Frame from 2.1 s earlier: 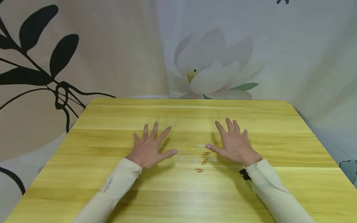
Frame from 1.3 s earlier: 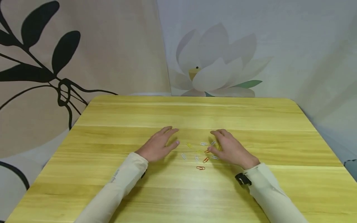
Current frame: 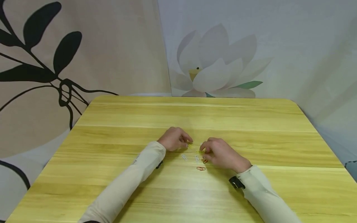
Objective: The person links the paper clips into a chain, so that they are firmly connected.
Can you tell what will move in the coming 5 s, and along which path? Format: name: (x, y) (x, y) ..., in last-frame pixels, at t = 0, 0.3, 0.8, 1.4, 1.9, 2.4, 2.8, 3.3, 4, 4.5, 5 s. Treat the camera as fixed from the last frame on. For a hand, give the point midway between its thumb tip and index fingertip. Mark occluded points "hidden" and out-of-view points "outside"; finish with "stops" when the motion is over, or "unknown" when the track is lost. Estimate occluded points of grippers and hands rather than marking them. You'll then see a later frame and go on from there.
white paper clip: (197, 159) (197, 159) (197, 159) (197, 159) (196, 158) hidden hidden hidden (195, 152) (195, 149) (196, 147)
right hand: (199, 154) (198, 155) (198, 156) (194, 158) (195, 160) (195, 159) (195, 158) (196, 155) (193, 151) (193, 149) (193, 147)

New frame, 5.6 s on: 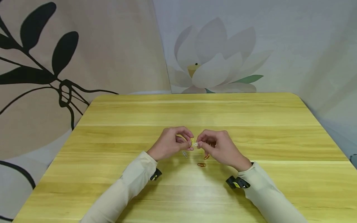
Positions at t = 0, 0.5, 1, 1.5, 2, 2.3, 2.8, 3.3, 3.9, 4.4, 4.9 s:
right hand: (194, 145) (194, 145) (194, 144) (194, 142) (196, 141) (194, 141) (195, 139) (197, 139) (202, 154) (205, 156) (204, 157)

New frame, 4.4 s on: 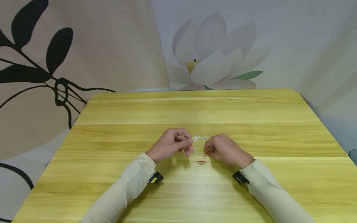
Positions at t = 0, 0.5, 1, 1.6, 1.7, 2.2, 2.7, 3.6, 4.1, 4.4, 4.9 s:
white paper clip: (196, 138) (198, 139) (199, 140) (197, 139) (197, 138) (197, 138) (197, 138) (197, 142) (192, 147) (191, 150) hidden
red paper clip: (206, 154) (207, 155) (206, 156) (203, 147) (203, 145) (200, 141) (198, 141) (201, 139) (196, 142) stops
right hand: (204, 155) (204, 156) (206, 156) (201, 148) (200, 147) (198, 142) (196, 143) (199, 139) (193, 142) (193, 142) (196, 142)

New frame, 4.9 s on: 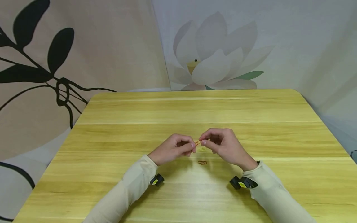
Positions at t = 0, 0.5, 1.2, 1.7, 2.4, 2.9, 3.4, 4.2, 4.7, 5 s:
red paper clip: (202, 162) (202, 162) (201, 163) (201, 156) (200, 145) stops
right hand: (197, 142) (198, 160) (200, 164) (200, 159) (197, 147) stops

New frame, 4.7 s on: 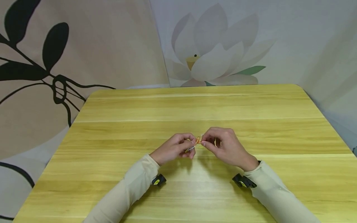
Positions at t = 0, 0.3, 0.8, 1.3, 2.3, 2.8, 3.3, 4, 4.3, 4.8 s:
right hand: (199, 143) (199, 143) (200, 140) (199, 140) (195, 144) (195, 144) (199, 143) (209, 148) (213, 149) (215, 149)

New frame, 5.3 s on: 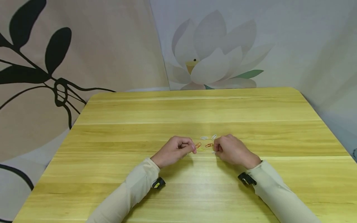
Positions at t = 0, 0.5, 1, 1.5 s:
white paper clip: (215, 152) (208, 149) (203, 149) (197, 151)
right hand: (213, 152) (206, 151) (201, 150) (196, 152)

